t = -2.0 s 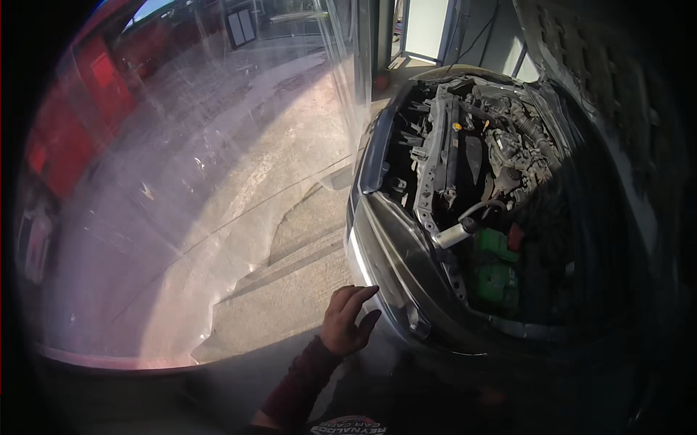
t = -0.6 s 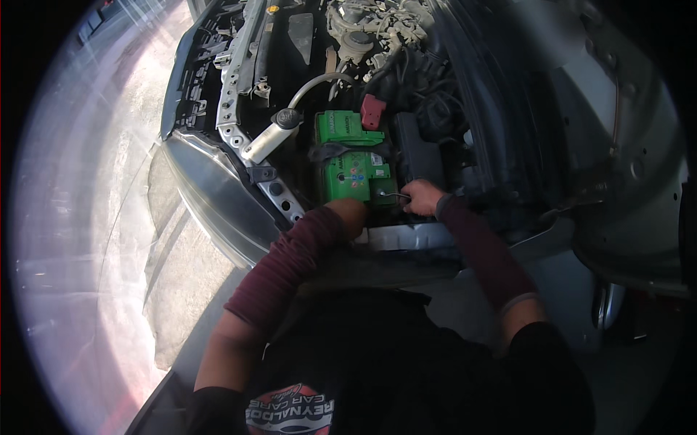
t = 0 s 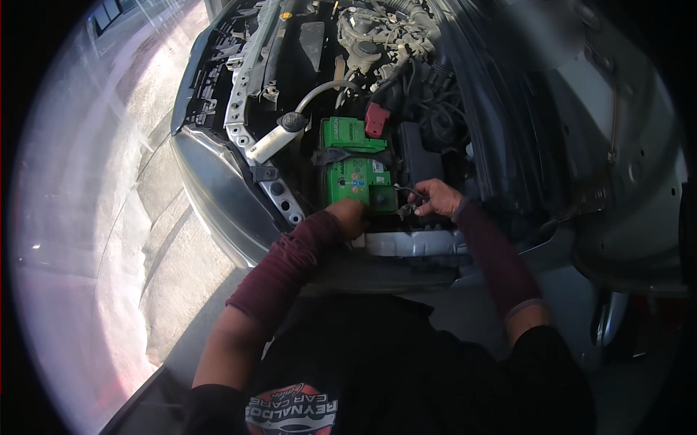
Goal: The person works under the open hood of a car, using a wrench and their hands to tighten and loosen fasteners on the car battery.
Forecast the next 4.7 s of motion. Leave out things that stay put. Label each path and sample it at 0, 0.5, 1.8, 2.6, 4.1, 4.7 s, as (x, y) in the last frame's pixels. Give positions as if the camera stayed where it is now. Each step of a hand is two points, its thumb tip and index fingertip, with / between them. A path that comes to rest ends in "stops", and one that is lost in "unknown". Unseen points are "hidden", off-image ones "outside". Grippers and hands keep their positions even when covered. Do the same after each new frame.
silver offset ring wrench: (414, 192) (397, 192) (395, 196) hidden (439, 359) (335, 393)
left hand: (364, 223)/(362, 219) (381, 210)/(377, 195) (371, 211)/(373, 203) (375, 205)/(377, 192) (379, 202)/(372, 191) (391, 200)/(382, 191)
right hand: (417, 215)/(412, 202) (394, 204)/(396, 196) (392, 207)/(396, 199) (389, 196)/(390, 188) (436, 354)/(432, 356) (326, 395)/(329, 394)

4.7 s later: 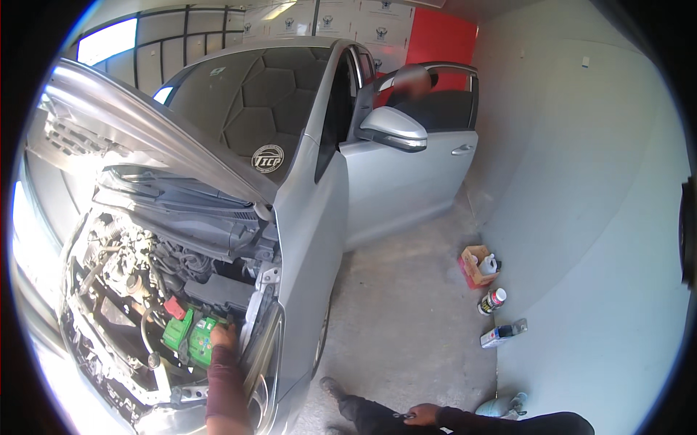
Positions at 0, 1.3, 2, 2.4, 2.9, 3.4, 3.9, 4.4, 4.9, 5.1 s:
silver offset ring wrench: (406, 415) hidden (449, 281) (412, 314) (436, 243) (439, 249) (401, 268) (414, 253) (402, 285) (394, 306)
left hand: (234, 325)/(227, 328) (234, 334)/(226, 333) (230, 335)/(223, 335) (229, 332)/(222, 334) (235, 328)/(228, 329) (219, 334)/(214, 334) (234, 333)/(226, 332) stops
right hand: (403, 424)/(408, 419) (453, 357)/(444, 373) (443, 285)/(428, 290) (449, 351)/(435, 367) (435, 259)/(429, 258) (448, 241)/(439, 241) (413, 285)/(408, 288) (407, 290)/(392, 293) (394, 299)/(390, 294) (382, 310)/(381, 310)

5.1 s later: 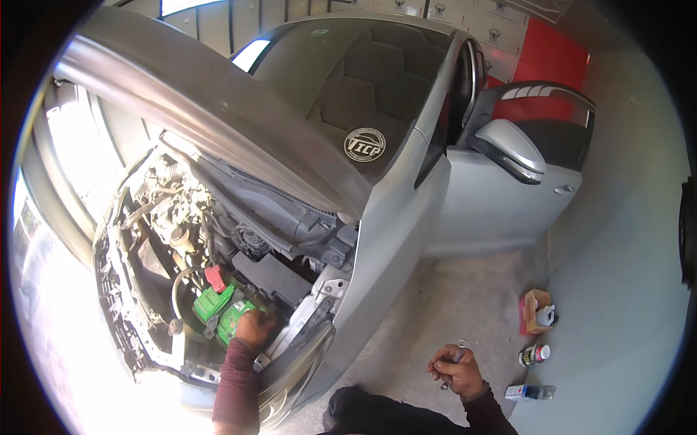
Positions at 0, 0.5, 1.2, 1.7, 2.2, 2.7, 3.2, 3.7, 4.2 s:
silver offset ring wrench: (453, 364) (444, 388) (605, 319) (622, 283) (441, 398) (435, 403) (431, 407) (592, 313) hidden
right hand: (439, 364)/(438, 363) (440, 389)/(447, 397) (610, 285)/(629, 263) (623, 250)/(624, 233) (437, 399)/(439, 402) (420, 428)/(426, 426) (421, 422)/(428, 418) (591, 293)/(596, 287) (479, 344)/(479, 346)

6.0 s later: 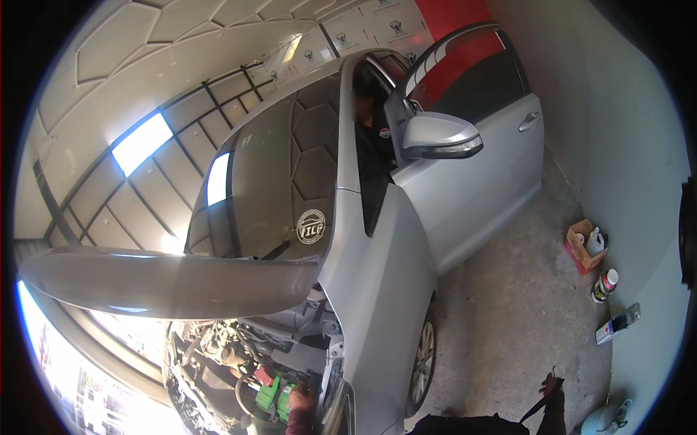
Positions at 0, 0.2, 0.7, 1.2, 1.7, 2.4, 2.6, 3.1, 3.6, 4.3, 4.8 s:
silver offset ring wrench: (552, 377) (572, 319) (552, 194) (528, 163) (546, 170) (528, 260) (494, 313) (502, 371) (511, 391) stops
right hand: (550, 374)/(545, 378) (566, 316)/(566, 314) (518, 186)/(528, 169) (509, 144)/(523, 141) (524, 149)/(502, 108) (510, 251)/(501, 221) (490, 308)/(487, 286) (498, 373)/(503, 371) (508, 395)/(512, 397) stops

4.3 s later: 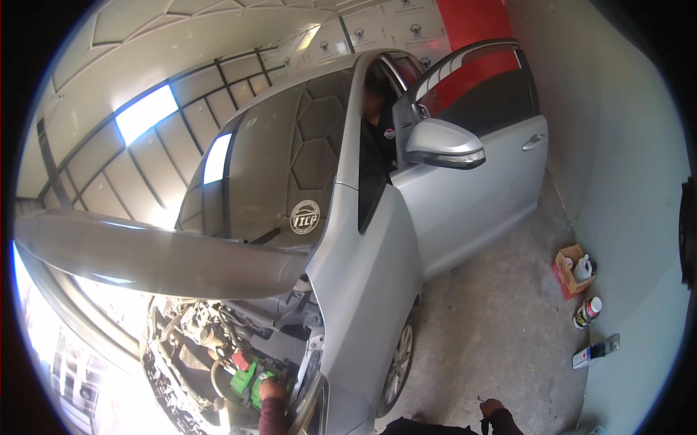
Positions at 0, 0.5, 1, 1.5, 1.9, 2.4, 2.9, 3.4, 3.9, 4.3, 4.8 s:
silver offset ring wrench: (485, 402) (482, 401) (478, 402) (476, 401) (474, 404) (474, 405) (478, 407) (478, 407) (476, 405) (475, 405) (403, 405)
right hand: (481, 408)/(484, 410) (479, 406)/(484, 408) (475, 407)/(479, 409) (473, 403)/(477, 408) (473, 405)/(476, 409) (474, 411)/(476, 413) (477, 415)/(479, 416) (476, 414)/(478, 417) (474, 413)/(477, 415) (476, 416)/(478, 415) (461, 398)/(466, 399)

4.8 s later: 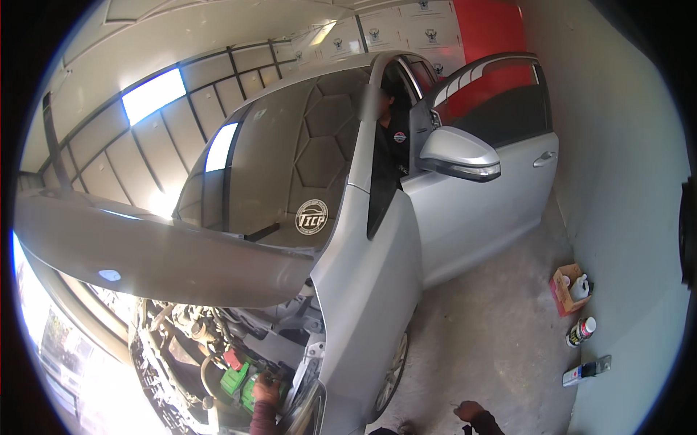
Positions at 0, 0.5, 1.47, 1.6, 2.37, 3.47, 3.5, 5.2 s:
silver offset ring wrench: (399, 415) (269, 380) (248, 390) (251, 381) (244, 382) (254, 384) stops
left hand: (279, 381)/(273, 376) (269, 382)/(272, 379) (262, 382)/(267, 376) (261, 381)/(267, 378) (256, 382)/(261, 383) (268, 390)/(270, 394) (268, 391)/(269, 395) (266, 384)/(269, 388)
right hand: (456, 410)/(460, 411) (254, 371)/(255, 377) (268, 373)/(270, 373) (280, 372)/(277, 373) (274, 369)/(273, 365) (279, 379)/(277, 375) stops

